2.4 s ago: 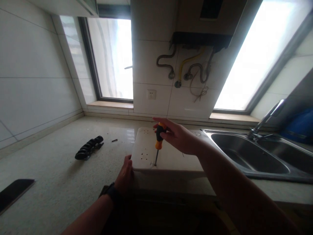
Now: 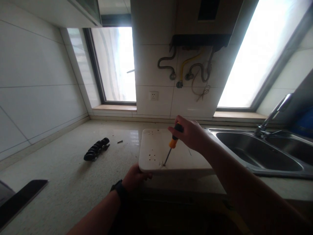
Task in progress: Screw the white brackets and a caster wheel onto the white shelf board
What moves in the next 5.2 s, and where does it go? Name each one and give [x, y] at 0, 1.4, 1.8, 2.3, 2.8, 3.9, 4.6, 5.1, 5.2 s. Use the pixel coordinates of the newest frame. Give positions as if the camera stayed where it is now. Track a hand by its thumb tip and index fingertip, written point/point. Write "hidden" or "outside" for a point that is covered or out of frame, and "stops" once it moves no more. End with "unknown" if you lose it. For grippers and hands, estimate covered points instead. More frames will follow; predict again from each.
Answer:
right hand: [170, 130]/[177, 128] [167, 134]/[166, 126] [172, 133]/[162, 121] [169, 131]/[162, 120] [163, 134]/[166, 120] [168, 135]/[176, 123] [169, 137]/[179, 124] [166, 136]/[168, 123] [165, 135]/[170, 126]

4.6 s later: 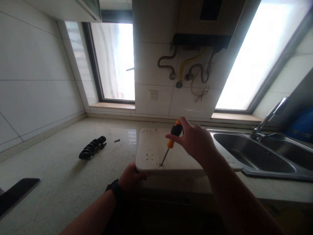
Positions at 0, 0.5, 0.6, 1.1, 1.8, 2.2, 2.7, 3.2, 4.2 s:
right hand: [167, 136]/[178, 124] [165, 136]/[167, 122] [163, 135]/[169, 125] [165, 135]/[166, 122] [165, 135]/[161, 118] [162, 134]/[165, 123] [166, 135]/[166, 122] [169, 135]/[164, 119] [166, 132]/[169, 125]

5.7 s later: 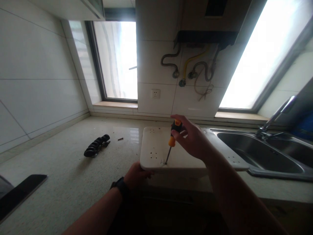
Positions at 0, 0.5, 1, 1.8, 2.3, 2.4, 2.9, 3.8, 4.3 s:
left hand: [153, 173]/[152, 170] [153, 173]/[152, 169] [153, 173]/[151, 169] [153, 173]/[151, 167] [154, 172]/[153, 164] [154, 172]/[153, 163] [154, 172]/[153, 166] [157, 177]/[155, 165] [156, 174]/[156, 168]
right hand: [172, 133]/[171, 119] [170, 132]/[176, 122] [170, 131]/[177, 122] [175, 134]/[176, 118] [171, 132]/[177, 119] [171, 131]/[172, 114] [165, 131]/[169, 117] [171, 131]/[177, 120] [172, 136]/[176, 126]

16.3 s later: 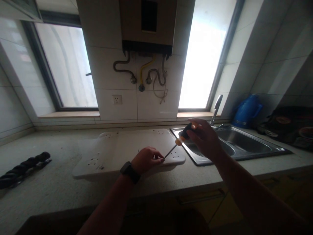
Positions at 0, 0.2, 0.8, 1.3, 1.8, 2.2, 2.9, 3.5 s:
orange and black screwdriver: [179, 140] [179, 140] [177, 141] [169, 138] [166, 136] [167, 137] stops
right hand: [188, 133]/[189, 121] [187, 134]/[188, 121] [184, 134]/[185, 123] [173, 130]/[167, 118] [167, 122]/[159, 112] [163, 126]/[162, 119] [169, 125]/[160, 117] [167, 127]/[158, 116]

